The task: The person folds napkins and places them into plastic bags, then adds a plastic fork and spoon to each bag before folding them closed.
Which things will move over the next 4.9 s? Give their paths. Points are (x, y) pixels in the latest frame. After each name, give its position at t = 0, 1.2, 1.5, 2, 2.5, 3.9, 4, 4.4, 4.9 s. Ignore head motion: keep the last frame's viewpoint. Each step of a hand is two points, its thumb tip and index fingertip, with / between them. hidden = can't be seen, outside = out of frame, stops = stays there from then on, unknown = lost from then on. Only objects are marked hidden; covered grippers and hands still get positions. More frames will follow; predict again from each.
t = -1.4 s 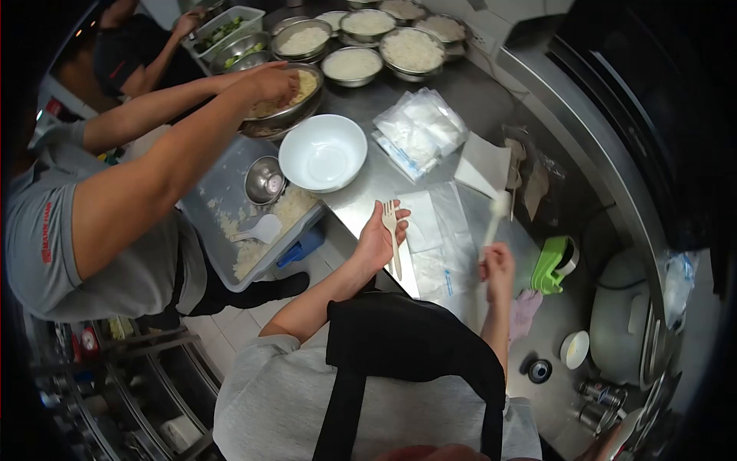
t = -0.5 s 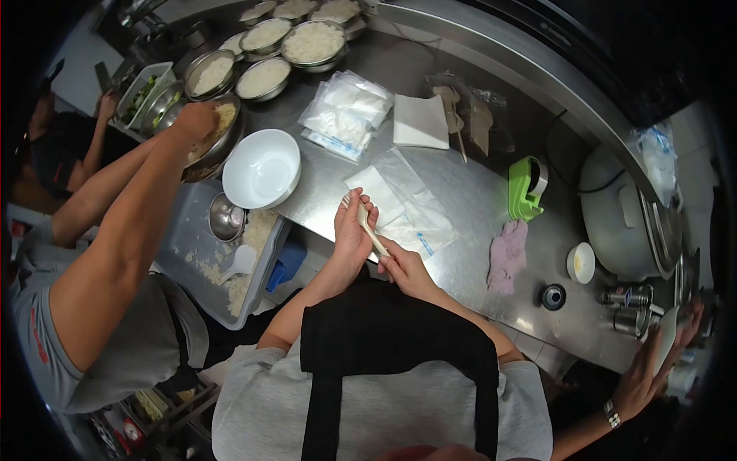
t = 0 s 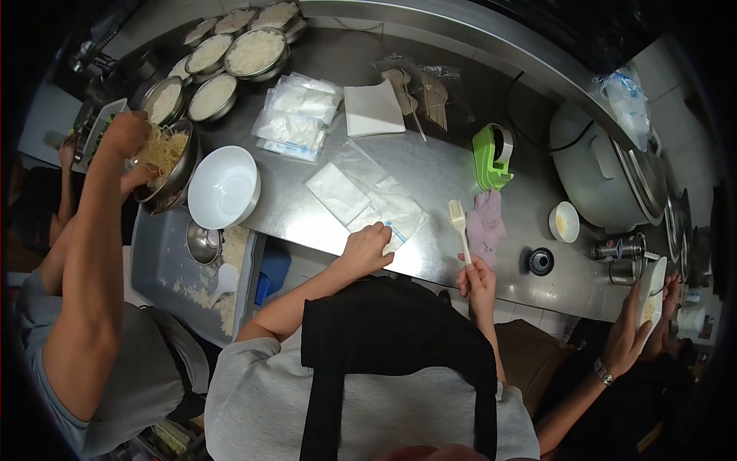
cream plastic fork: (462, 230) (414, 219) (410, 212) hidden hidden hidden (364, 186) hidden hidden
cream plastic spoon: (463, 234) (416, 221) (411, 213) hidden hidden hidden (367, 188) hidden hidden
clear plastic bag with folded napkin: (367, 201) (371, 207) (386, 215) (401, 188) (408, 164) (388, 162) (385, 180) (389, 194) (377, 196)
left hand: (391, 248)/(385, 236) (403, 184)/(412, 176) (413, 182)/(412, 180) (421, 160)/(414, 163) (384, 143)/(383, 148) (320, 155)/(324, 148) (327, 180)/(330, 177) (340, 210)/(340, 209) (331, 207)/(334, 206)
right hand: (469, 260)/(460, 252) (423, 227)/(416, 232) (428, 219)/(419, 220) (428, 220)/(430, 225) (464, 164)/(471, 167) (453, 149)/(454, 151) (449, 177)/(450, 177) (379, 204)/(375, 196) (405, 204)/(410, 200)

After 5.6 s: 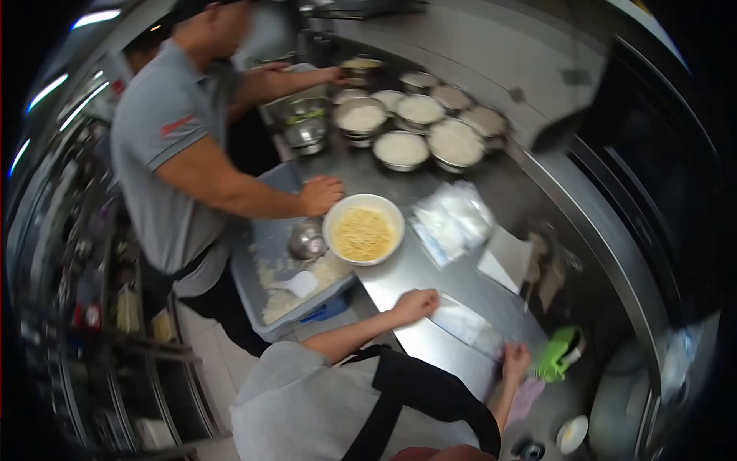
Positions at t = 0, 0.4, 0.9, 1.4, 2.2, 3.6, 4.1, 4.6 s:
clear plastic bag with folded napkin: (470, 326) (468, 322) (482, 326) (472, 357) (447, 306) (415, 303) (299, 355) hidden
left hand: (435, 302)/(433, 300) (435, 287)/(437, 278) (460, 333)/(482, 311) (451, 339)/(455, 335) (431, 314)/(450, 315) (401, 313)/(412, 311) (288, 358)/(301, 346) (346, 363)/(341, 364)
right hand: (507, 341)/(509, 348) (511, 339)/(511, 346) (514, 337)/(511, 341) (473, 349)/(479, 345) (474, 287)/(476, 285) (426, 304)/(426, 305) (306, 331)/(314, 333) (345, 364)/(342, 358)

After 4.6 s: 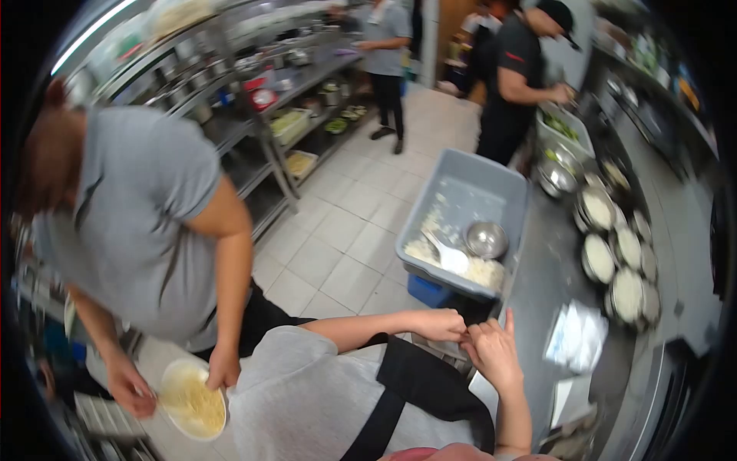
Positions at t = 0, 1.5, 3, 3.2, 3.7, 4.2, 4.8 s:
clear plastic bag with folded napkin: hidden (522, 400) (521, 323) (535, 282) (544, 275) (544, 279) (549, 273)
left hand: (463, 340)/(453, 336) (519, 393)/(512, 392) (527, 316)/(513, 323) (541, 276)/(530, 287) (549, 272)/(533, 280) stops
right hand: (468, 340)/(473, 335) (506, 413)/(503, 413) (525, 337)/(518, 337) (517, 330)/(506, 334) (532, 339)/(526, 343) (599, 416)/(597, 429) (609, 370)/(610, 366)

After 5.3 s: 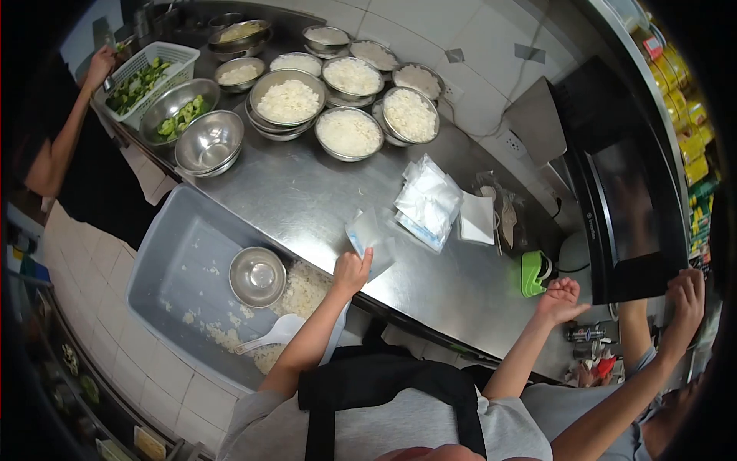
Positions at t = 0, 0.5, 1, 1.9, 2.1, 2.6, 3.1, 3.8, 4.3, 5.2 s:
clear plastic bag with folded napkin: (368, 243) (363, 247) (358, 248) (351, 245) (345, 242) (435, 275) (448, 285) (395, 312) (374, 338) (390, 352)
left hand: (372, 246)/(365, 263) (371, 245)/(367, 259) (373, 247)/(370, 257) (373, 246)/(368, 252) (367, 244)/(360, 250) (462, 281)/(452, 280) (468, 291)/(457, 290) (405, 335)/(395, 332) (396, 359)/(386, 350) (387, 369)/(374, 357)
right hand: (591, 304)/(572, 280) (481, 263)/(480, 260) (532, 288)/(547, 294) (547, 279)/(545, 279) (543, 289)/(542, 288) (534, 289)/(535, 290) (519, 297)/(524, 274) (419, 336)/(427, 294) (400, 353)/(394, 350) (427, 354)/(434, 354)

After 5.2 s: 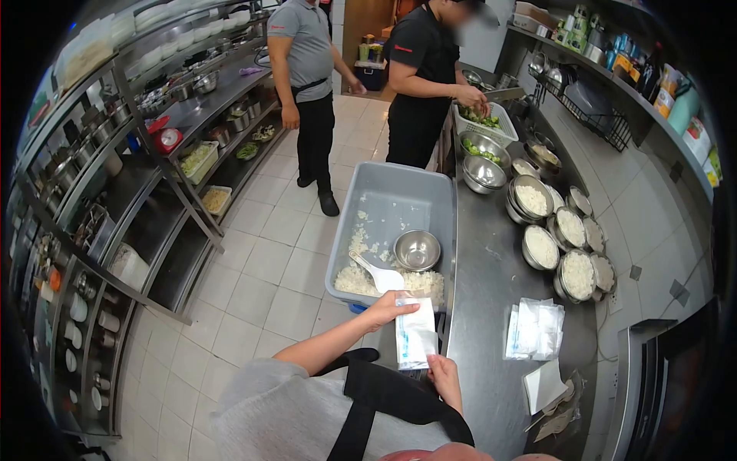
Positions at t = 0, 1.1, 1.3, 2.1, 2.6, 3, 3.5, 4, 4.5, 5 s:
clear plastic bag with folded napkin: (416, 333) (558, 376) (563, 335) (540, 334) stops
empty clear plastic bag: hidden hidden hidden hidden hidden hidden hidden hidden (503, 404) (487, 402)
left hand: (419, 303)/(421, 298) (484, 327)/(486, 331) (486, 325)/(487, 330) (504, 385)/(505, 388) (482, 393)/(485, 396) (489, 386)/(491, 388) (488, 378)/(492, 380) (508, 414)/(511, 417) (504, 401)/(503, 402) (494, 395)/(494, 397)
right hand: (431, 353)/(428, 368) (547, 404)/(536, 411) (564, 365)/(552, 374) (536, 442)/(535, 440) (530, 448)/(526, 450) (547, 417)/(547, 418) (588, 447)/(587, 448) unknown

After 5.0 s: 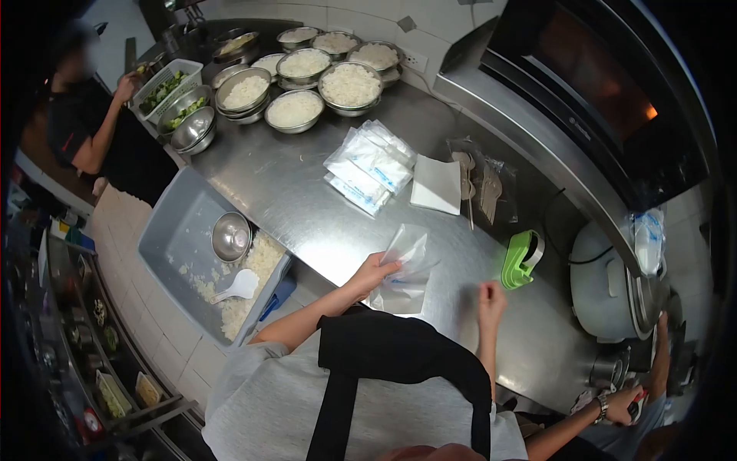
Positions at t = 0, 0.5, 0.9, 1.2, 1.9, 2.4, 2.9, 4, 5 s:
empty clear plastic bag: (404, 270) (395, 291) (423, 316) (432, 346) (421, 335) (422, 336) (423, 334) (423, 334) (419, 296)
pink cleaning cloth: hidden hidden hidden hidden (599, 415) (599, 415) (599, 415) (599, 415) (555, 321)
left hand: (399, 260)/(405, 258) (390, 283)/(394, 283) (427, 306)/(428, 305) (443, 334)/(443, 334) (416, 330)/(422, 328) (419, 330)/(424, 328) (419, 327)/(425, 324) (417, 326)/(424, 325) (412, 286)/(417, 282)
right hand: (483, 283)/(483, 286) (412, 302)/(413, 298) (451, 347)/(455, 349) outside unknown

